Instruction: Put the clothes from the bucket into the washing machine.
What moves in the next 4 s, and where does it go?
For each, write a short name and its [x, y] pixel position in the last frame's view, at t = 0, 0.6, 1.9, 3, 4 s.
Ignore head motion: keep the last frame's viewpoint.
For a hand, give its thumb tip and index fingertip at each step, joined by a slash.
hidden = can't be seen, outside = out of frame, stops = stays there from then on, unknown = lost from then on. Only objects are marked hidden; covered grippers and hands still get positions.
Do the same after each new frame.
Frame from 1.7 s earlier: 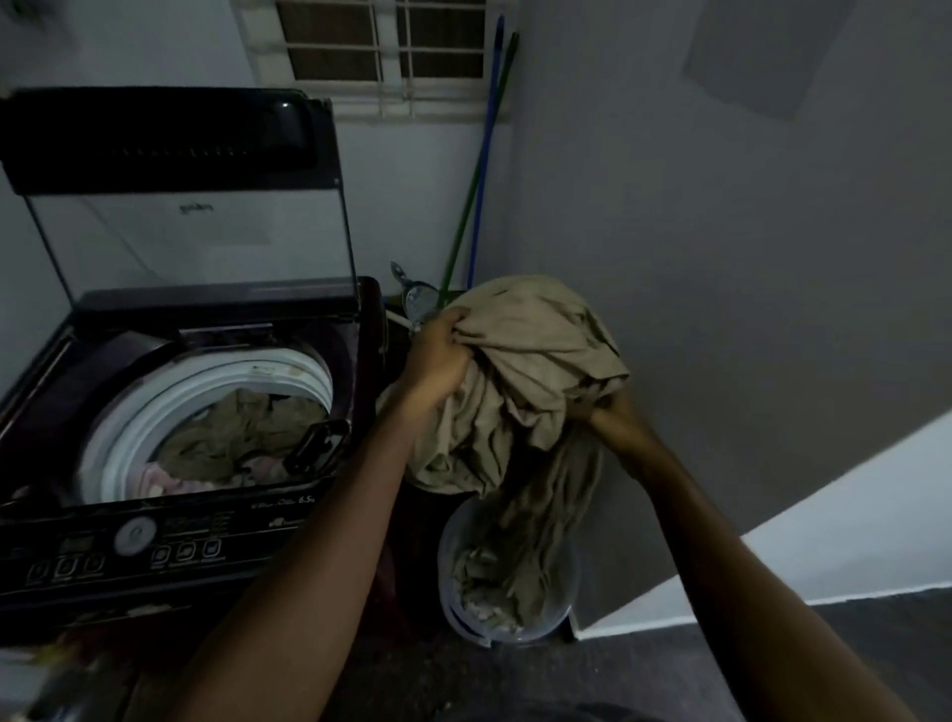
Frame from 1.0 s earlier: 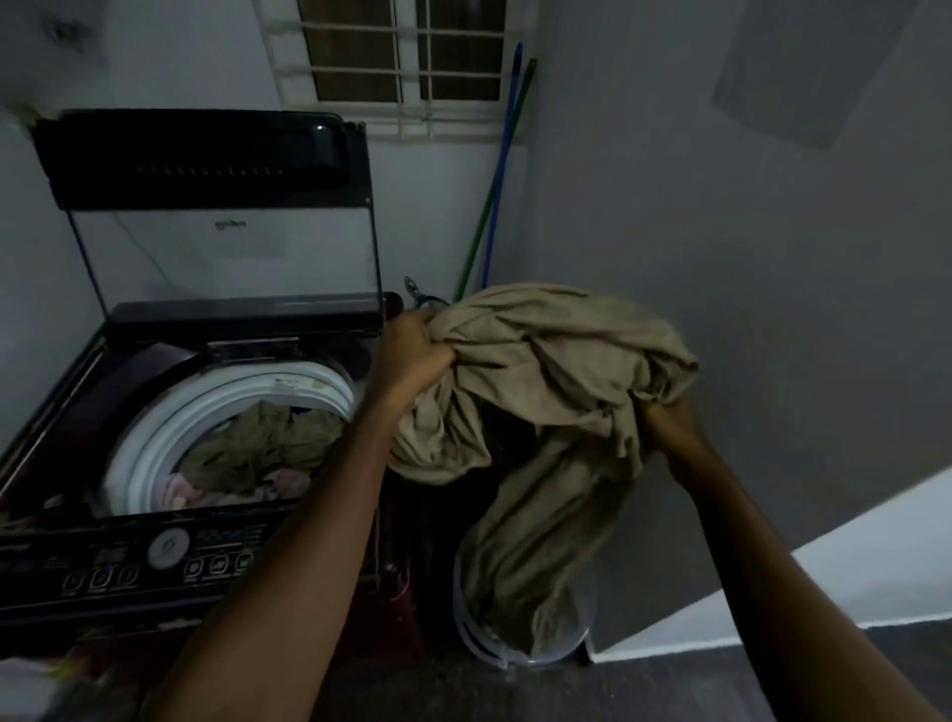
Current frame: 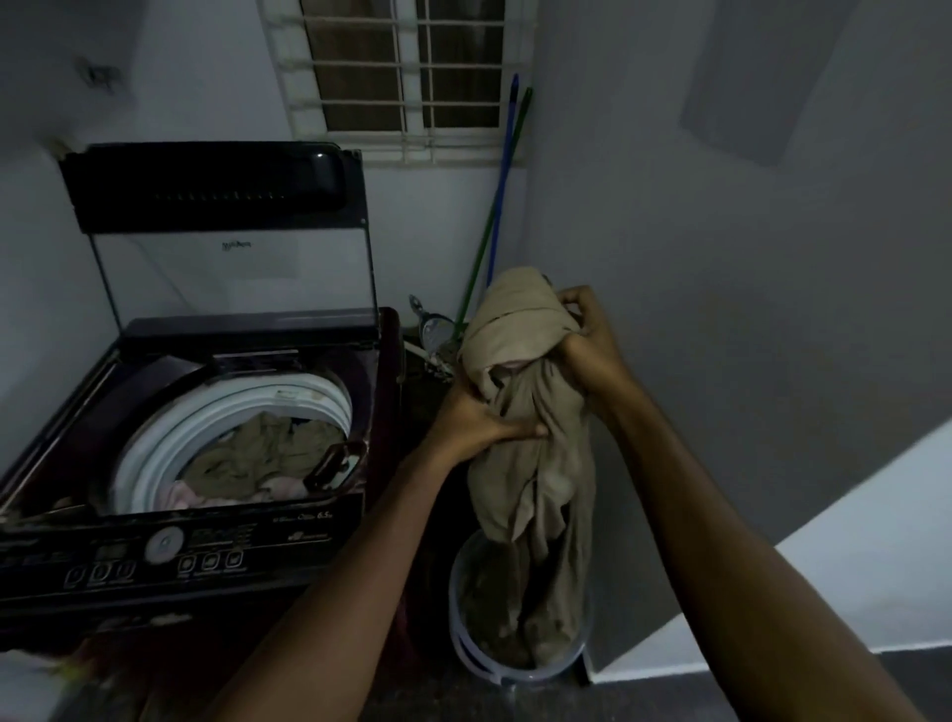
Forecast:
khaki cloth: [533, 424] [473, 360] [378, 328] [335, 348] [250, 346]
left hand: [545, 427]/[511, 357] [458, 297]/[418, 273] [362, 310]/[312, 285] [361, 356]/[287, 304] [246, 353]/[176, 319]
right hand: [538, 324]/[545, 310] [458, 466]/[507, 420] [384, 501]/[454, 413] [383, 345]/[357, 309] [321, 327]/[333, 323]

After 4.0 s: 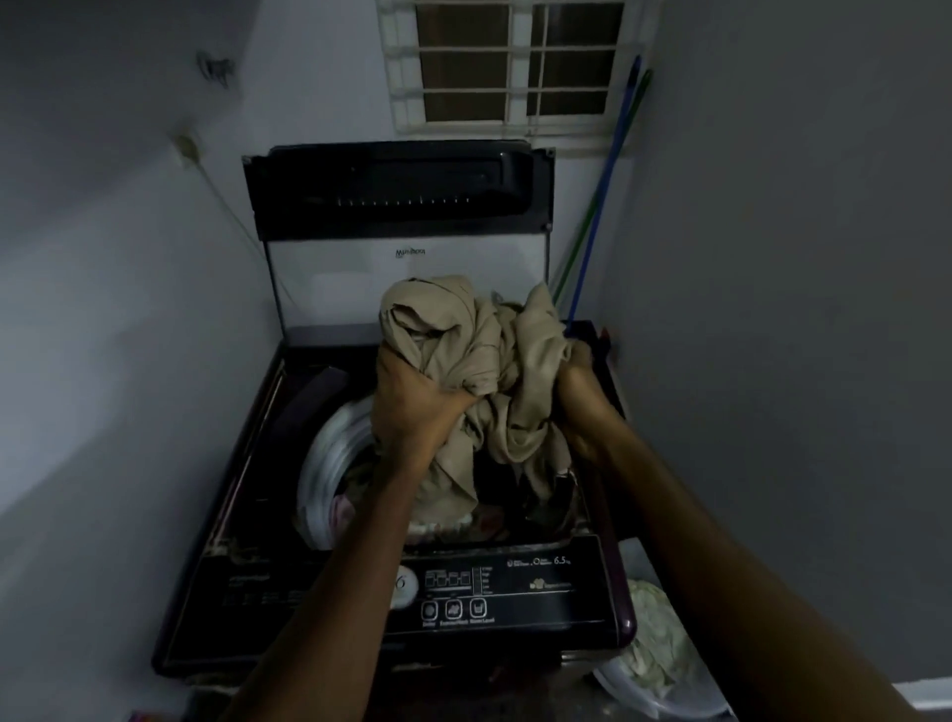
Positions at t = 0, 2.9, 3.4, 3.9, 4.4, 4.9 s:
khaki cloth: [476, 372] hidden hidden [423, 460] [424, 474] [424, 474]

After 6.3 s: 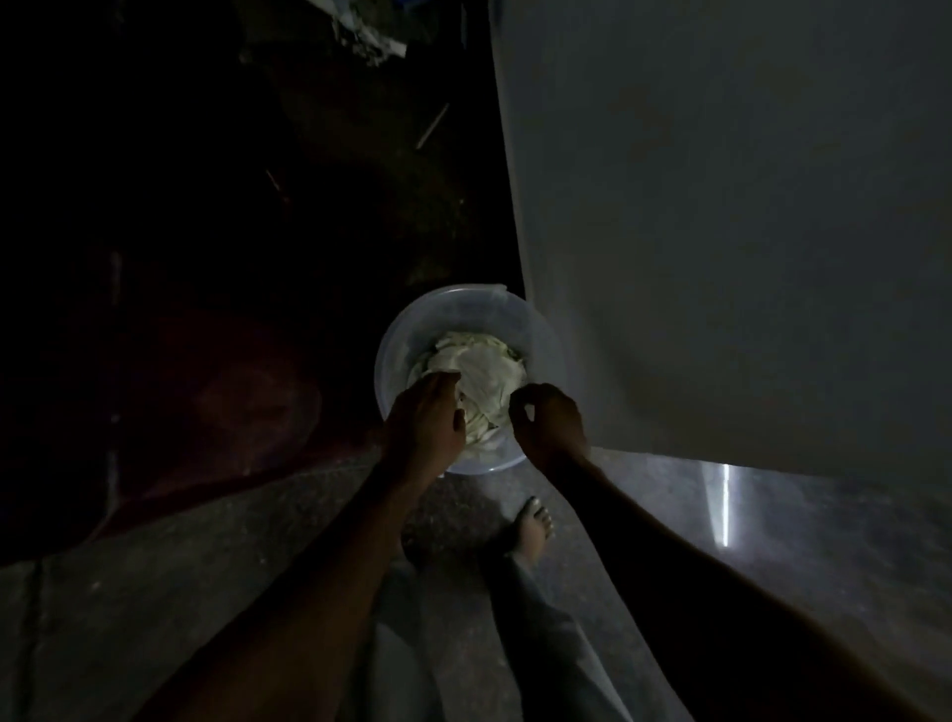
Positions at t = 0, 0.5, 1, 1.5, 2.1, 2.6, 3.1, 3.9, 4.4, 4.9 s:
cream floral sheet: [476, 380] [476, 380] [463, 385] [481, 380] [500, 376] [475, 237] [501, 274] [396, 79] [364, 81] [432, 156]
left hand: [458, 415]/[454, 379] [451, 391]/[445, 369] [444, 391]/[442, 379] [470, 412]/[455, 378] [485, 309]/[484, 291] outside [609, 137]/outside unknown
right hand: [517, 401]/[512, 400] [471, 391]/[480, 378] [471, 391]/[477, 375] [510, 378]/[500, 377] [591, 388]/[584, 339] [557, 227]/[550, 151] unknown

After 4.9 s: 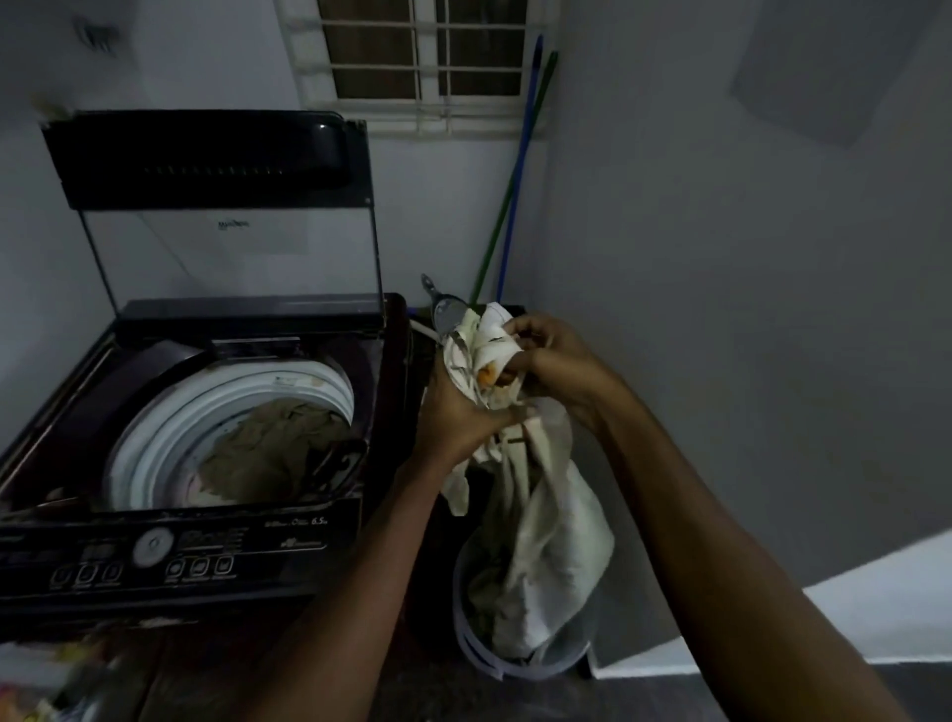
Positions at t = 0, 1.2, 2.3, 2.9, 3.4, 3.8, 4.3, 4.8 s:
cream floral sheet: [528, 462] [536, 461] [491, 397] [503, 451] [485, 422] [477, 392] [490, 397] [493, 400]
left hand: [531, 408]/[459, 336] [527, 426]/[481, 345] [441, 322]/[410, 293] [521, 436]/[445, 331] [455, 344]/[411, 308] [425, 329]/[380, 300] [483, 368]/[431, 320] [475, 355]/[430, 323]
right hand: [503, 369]/[500, 338] [540, 338]/[535, 349] [551, 415]/[549, 403] [521, 388]/[495, 355] [518, 444]/[563, 383] [545, 418]/[545, 406] [506, 376]/[489, 357] [526, 335]/[484, 335]

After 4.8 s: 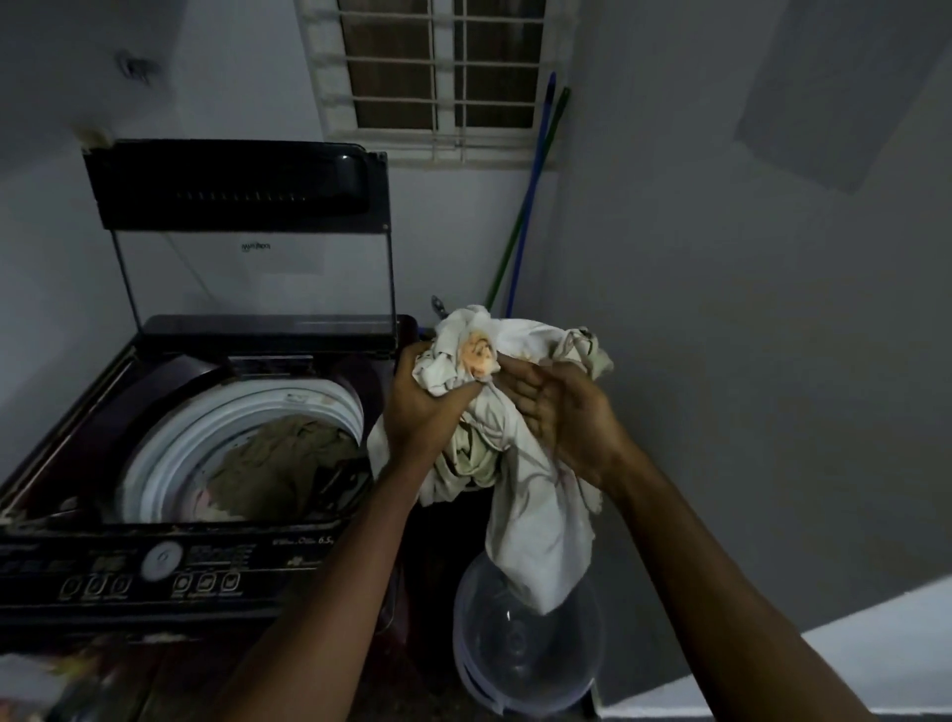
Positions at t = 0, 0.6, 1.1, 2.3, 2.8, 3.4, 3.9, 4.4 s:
cream floral sheet: [503, 424] [479, 386] [464, 390] [381, 345] [256, 344] [223, 420] [242, 446] [251, 440]
left hand: [486, 380]/[443, 348] [431, 344]/[397, 334] [452, 364]/[412, 332] [317, 314]/[301, 303] [231, 318]/[201, 303] [219, 406]/[206, 374] [256, 448]/[263, 408] [217, 464]/[236, 418]
right hand: [537, 362]/[495, 361] [538, 445]/[544, 425] [490, 375]/[492, 352] [424, 423]/[449, 385] [253, 343]/[314, 318] [267, 447]/[294, 428] [253, 469]/[275, 424] [292, 462]/[317, 444]

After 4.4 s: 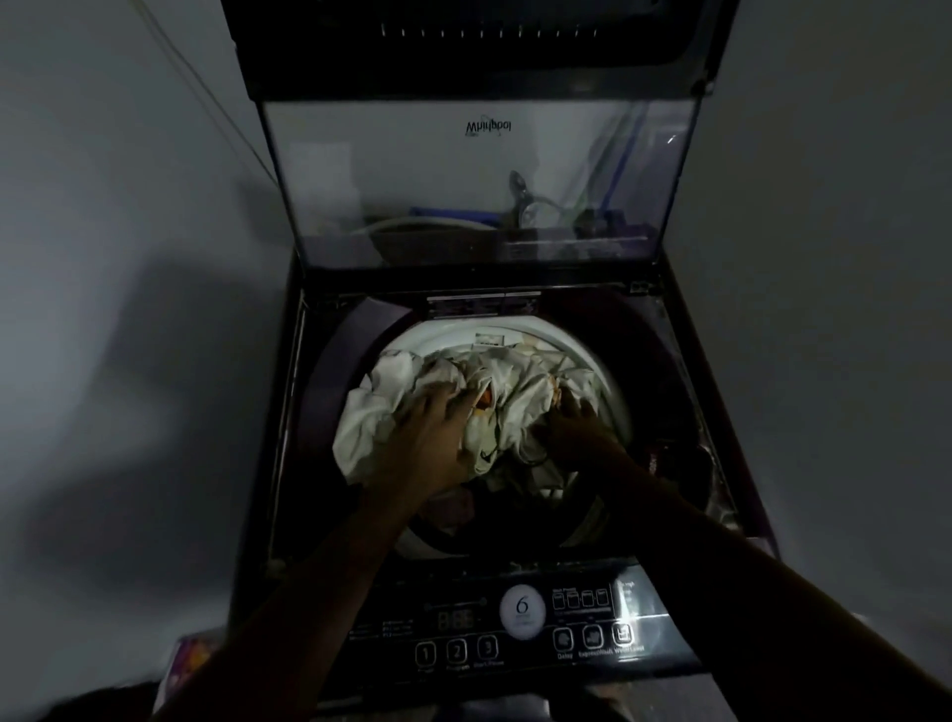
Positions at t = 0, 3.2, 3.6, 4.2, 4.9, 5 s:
cream floral sheet: [483, 409] [490, 407] [489, 408] [489, 407] [509, 521] [509, 521]
left hand: [467, 449]/[471, 387] [471, 447]/[466, 395] [478, 479]/[482, 422] [487, 466]/[483, 428] [477, 563]/[470, 522] [449, 602]/[437, 557]
right hand: [537, 433]/[546, 403] [503, 456]/[516, 411] [502, 468]/[501, 437] [499, 470]/[500, 436] [524, 519]/[516, 493] [506, 546]/[499, 517]

